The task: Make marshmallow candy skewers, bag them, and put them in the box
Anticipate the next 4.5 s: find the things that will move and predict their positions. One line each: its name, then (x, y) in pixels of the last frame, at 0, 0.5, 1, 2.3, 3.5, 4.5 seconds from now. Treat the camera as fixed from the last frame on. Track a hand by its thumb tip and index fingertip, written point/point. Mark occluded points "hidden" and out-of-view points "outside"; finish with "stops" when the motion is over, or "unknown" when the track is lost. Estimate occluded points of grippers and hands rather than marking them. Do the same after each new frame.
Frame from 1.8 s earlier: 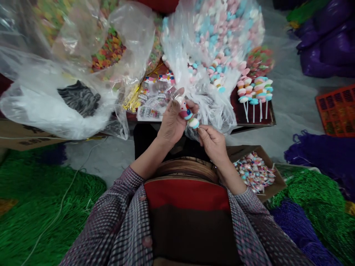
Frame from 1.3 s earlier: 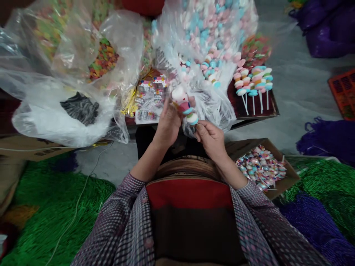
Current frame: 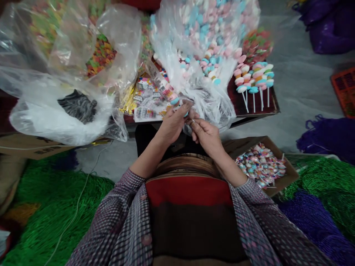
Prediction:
pastel marshmallow skewer: (175, 100) (175, 108) (170, 108) (181, 92) (193, 94) (182, 94)
clear printed candy bag: (165, 87) (166, 100) (163, 102) (181, 87) (194, 89) (182, 88)
left hand: (189, 96)/(189, 101) (165, 83)/(172, 91) (165, 85)/(173, 85) (187, 111)/(190, 106) (191, 117)/(191, 116) unknown
right hand: (192, 122)/(185, 124) (192, 124)/(188, 121) (191, 122)/(187, 126) (201, 109)/(197, 110) (195, 110)/(191, 112) (175, 126)/(177, 126)

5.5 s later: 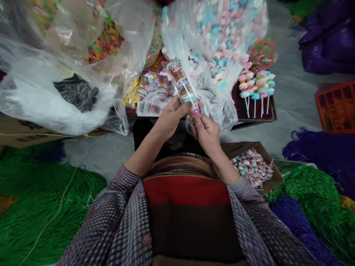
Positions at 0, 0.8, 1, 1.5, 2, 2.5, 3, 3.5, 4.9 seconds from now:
pastel marshmallow skewer: (185, 92) (175, 88) (172, 91) (172, 90) (207, 117) (199, 111) (171, 91) (134, 85) (133, 86)
clear printed candy bag: (183, 86) (171, 83) (167, 87) (168, 85) (209, 111) (201, 106) (173, 87) (132, 81) (132, 82)
left hand: (191, 95)/(193, 95) (189, 102)/(186, 109) (174, 84)/(184, 85) (189, 92)/(191, 91) (215, 131)/(203, 142) (194, 124)/(190, 137) (171, 106)/(166, 114) (141, 92)/(146, 103) (135, 95)/(141, 104)
right hand: (194, 116)/(190, 124) (194, 116)/(189, 123) (191, 118)/(186, 124) (189, 120)/(184, 127) (205, 111)/(191, 107) (201, 110)/(196, 101) (163, 83)/(170, 89) (160, 66)/(157, 69) (154, 66)/(154, 68)

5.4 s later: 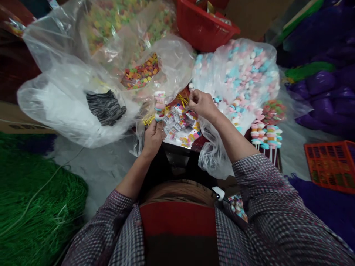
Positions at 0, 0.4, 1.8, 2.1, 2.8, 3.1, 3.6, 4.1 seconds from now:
pastel marshmallow skewer: (160, 108) (166, 107) (190, 119) (189, 119) (205, 130) (196, 120) (196, 122) (194, 126)
clear printed candy bag: (160, 104) (167, 104) (191, 116) (191, 116) (208, 127) (198, 117) (198, 118) (195, 122)
gold twist tie: (187, 102) (182, 103) (184, 130) (184, 132) (195, 143) (191, 136) (192, 139) (193, 145)
left hand: (162, 119)/(163, 126) (169, 115)/(169, 125) unknown
right hand: (191, 102)/(187, 102) (184, 106)/(184, 107) (187, 131)/(185, 135) (188, 133)/(186, 136) (192, 141)/(193, 142) (191, 132)/(191, 138) (195, 137)/(193, 142) (201, 139)/(199, 144)

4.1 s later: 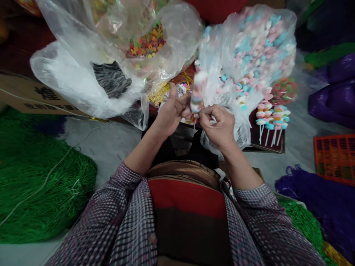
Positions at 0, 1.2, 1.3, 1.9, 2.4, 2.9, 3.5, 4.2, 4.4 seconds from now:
pastel marshmallow skewer: (197, 95) (254, 180) (255, 181) hidden hidden hidden hidden hidden hidden
clear printed candy bag: (199, 89) (256, 179) (257, 180) hidden hidden hidden hidden hidden hidden
clear printed candy bag: hidden hidden hidden (182, 100) (195, 94) (212, 119) (215, 120) (221, 129) (216, 114)
left hand: (173, 82)/(200, 112) (193, 104)/(188, 104) (195, 105)/(187, 103) (193, 92)/(190, 90) (199, 89)/(197, 90) (212, 119)/(204, 120) (217, 118)/(202, 125) (222, 121)/(207, 128) (214, 108)/(202, 118)
right hand: (204, 109)/(201, 115) (250, 178)/(253, 189) (249, 178)/(251, 185) (246, 151)/(241, 148) (241, 143)/(236, 140) (220, 111)/(218, 115) (227, 117)/(220, 121) (243, 116)/(238, 134) (260, 123)/(258, 125)

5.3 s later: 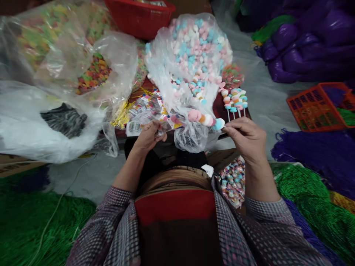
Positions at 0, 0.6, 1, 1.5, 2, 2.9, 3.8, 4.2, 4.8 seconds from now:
clear printed candy bag: (165, 123) (174, 126) (179, 127) (179, 127) (179, 128) (176, 132) (166, 126) (166, 126) (168, 128)
pastel marshmallow skewer with pink top: (206, 120) (223, 99) (182, 107) (190, 98) (189, 99) (172, 120) (200, 124) stops
left hand: (157, 120)/(162, 130) (165, 124)/(171, 126) (170, 126)/(176, 127) (170, 126)/(176, 126) (173, 127)/(179, 129) (174, 128)/(178, 132) (160, 123)/(163, 129) (160, 123)/(166, 126) (164, 125)/(167, 131)
right hand: (223, 126)/(222, 129) (222, 121)/(220, 122) (201, 120)/(200, 122) (204, 118)/(202, 120) (203, 120)/(201, 120) (190, 132)/(190, 134) (220, 132)/(219, 132) (221, 132)/(221, 133) (222, 131)/(222, 132)

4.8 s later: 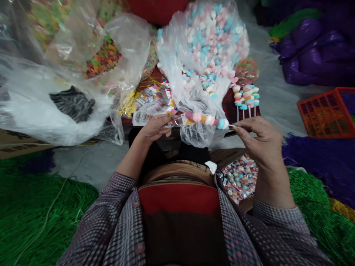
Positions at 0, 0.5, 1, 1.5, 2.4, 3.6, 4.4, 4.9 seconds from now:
clear printed candy bag: (176, 119) (177, 121) (184, 123) (185, 123) (176, 116) (181, 119) (170, 101) (168, 95)
pastel marshmallow skewer with pink top: (208, 120) (211, 124) (230, 95) (204, 90) (220, 113) (196, 123) (179, 115) (177, 113)
left hand: (172, 115)/(174, 122) (172, 116)/(178, 122) (175, 117)/(183, 122) (179, 118)/(183, 122) (173, 111)/(166, 123) (167, 100)/(180, 106) (181, 93)/(186, 101) (183, 96)/(186, 108)
right hand: (232, 126)/(231, 127) (234, 126)/(236, 126) (231, 120)/(231, 120) (208, 119)/(205, 121) (229, 125)/(226, 127) (218, 130)/(216, 132) (192, 133)/(190, 139) (189, 133)/(186, 137)

